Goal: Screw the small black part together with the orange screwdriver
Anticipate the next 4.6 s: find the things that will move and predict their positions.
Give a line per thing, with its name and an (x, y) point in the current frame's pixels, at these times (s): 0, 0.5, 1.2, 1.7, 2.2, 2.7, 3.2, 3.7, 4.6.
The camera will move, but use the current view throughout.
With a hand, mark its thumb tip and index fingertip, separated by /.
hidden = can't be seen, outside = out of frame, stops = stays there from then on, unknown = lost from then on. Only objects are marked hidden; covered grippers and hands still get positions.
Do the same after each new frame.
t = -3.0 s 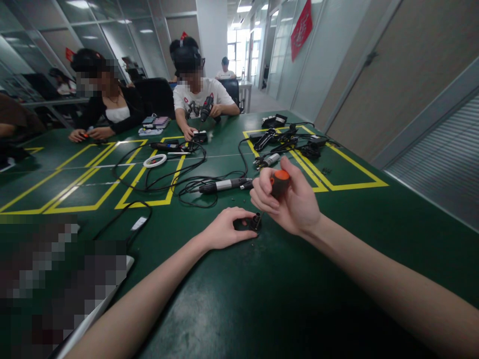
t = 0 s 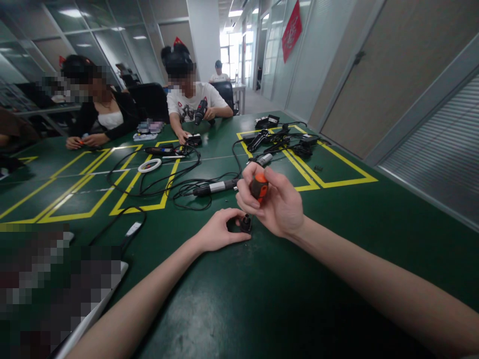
left hand: (251, 238)/(248, 223) (252, 238)/(250, 223) (248, 236)/(248, 223) (249, 234)/(244, 226) (251, 233)/(237, 231) stops
right hand: (263, 163)/(253, 185) (264, 164)/(253, 186) (243, 197)/(251, 198) (241, 196)/(252, 189) (247, 190)/(250, 186) (246, 188)/(245, 186) (238, 192)/(241, 189) (239, 188)/(240, 188) (244, 189)/(246, 192)

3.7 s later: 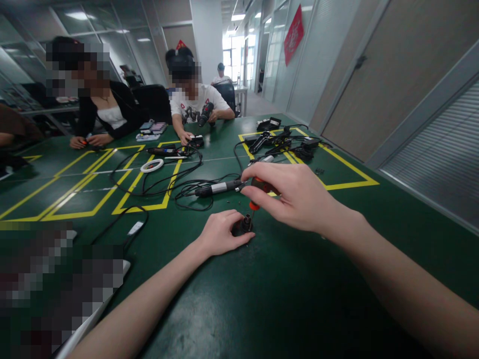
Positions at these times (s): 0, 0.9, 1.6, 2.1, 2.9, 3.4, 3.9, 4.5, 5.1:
orange and black screwdriver: (257, 191) (259, 192) (260, 191) (251, 198) (252, 195) (252, 190) (254, 186) (252, 189) (242, 191)
left hand: (252, 234)/(240, 231) (252, 233)/(242, 229) (253, 234)/(241, 232) (253, 234)/(241, 232) (250, 234)/(240, 232) (251, 234)/(243, 230) (237, 228)/(244, 214) (249, 186)/(266, 166) (271, 185)/(264, 181)
right hand: (242, 188)/(243, 189) (247, 189)/(248, 192) (255, 188)/(250, 187) (244, 188)/(240, 186) (252, 178)/(248, 183) (253, 168)/(245, 183) (254, 158)/(244, 185) (254, 157)/(242, 192) (250, 241)/(238, 217)

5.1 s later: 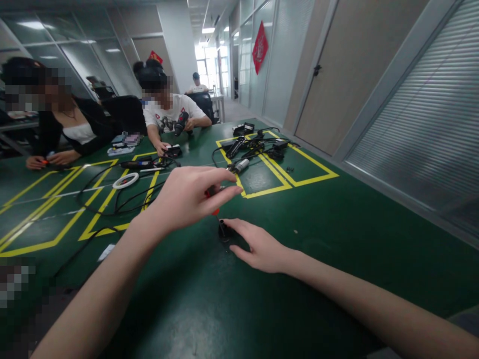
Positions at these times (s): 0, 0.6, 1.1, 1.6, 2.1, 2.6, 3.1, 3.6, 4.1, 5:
left hand: (238, 191)/(235, 188) (229, 194)/(248, 160) (221, 197)/(235, 170) (230, 195)/(239, 166) (216, 202)/(242, 185) (223, 202)/(215, 199) (225, 200)/(242, 191) (222, 203)/(239, 191) (220, 204)/(238, 194) (222, 202)/(236, 195)
right hand: (231, 248)/(218, 225) (233, 239)/(220, 225) (233, 241)/(220, 226) (234, 240)/(220, 225) (232, 236)/(220, 225) (233, 237)/(220, 225) (233, 236)/(221, 225) (238, 235)/(247, 244) (237, 236)/(247, 245) (236, 238)/(221, 223)

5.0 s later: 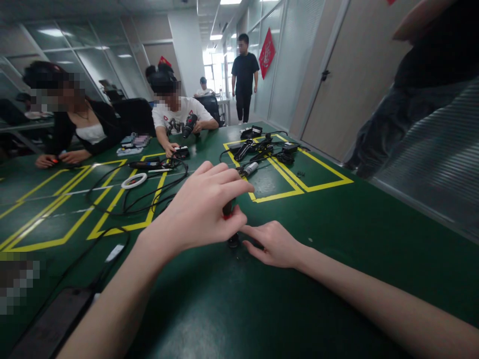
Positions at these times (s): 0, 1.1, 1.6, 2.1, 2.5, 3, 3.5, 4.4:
left hand: (235, 205)/(250, 198) (235, 203)/(255, 194) (239, 202)/(254, 194) (234, 204)/(253, 196) (237, 210)/(255, 198) (236, 204)/(257, 197) (237, 209)/(257, 197) (237, 201)/(261, 194)

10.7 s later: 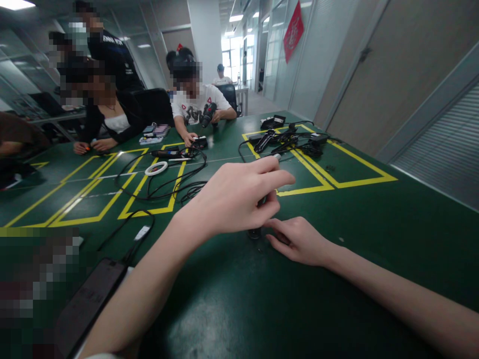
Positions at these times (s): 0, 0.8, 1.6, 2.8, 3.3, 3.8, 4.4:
orange and black screwdriver: (261, 202) (260, 203) (261, 204) (262, 205) hidden hidden (242, 185)
left hand: (271, 191)/(286, 189) (270, 191)/(285, 187) (271, 191)/(287, 187) (268, 192)/(284, 190) (268, 189)/(285, 188) (270, 185)/(293, 183) (247, 174)/(272, 171)
right hand: (268, 236)/(259, 230) (268, 236)/(259, 230) (269, 236)/(259, 230) (268, 234)/(285, 249) (268, 235)/(285, 250) (263, 235)/(254, 214) (255, 238)/(248, 225)

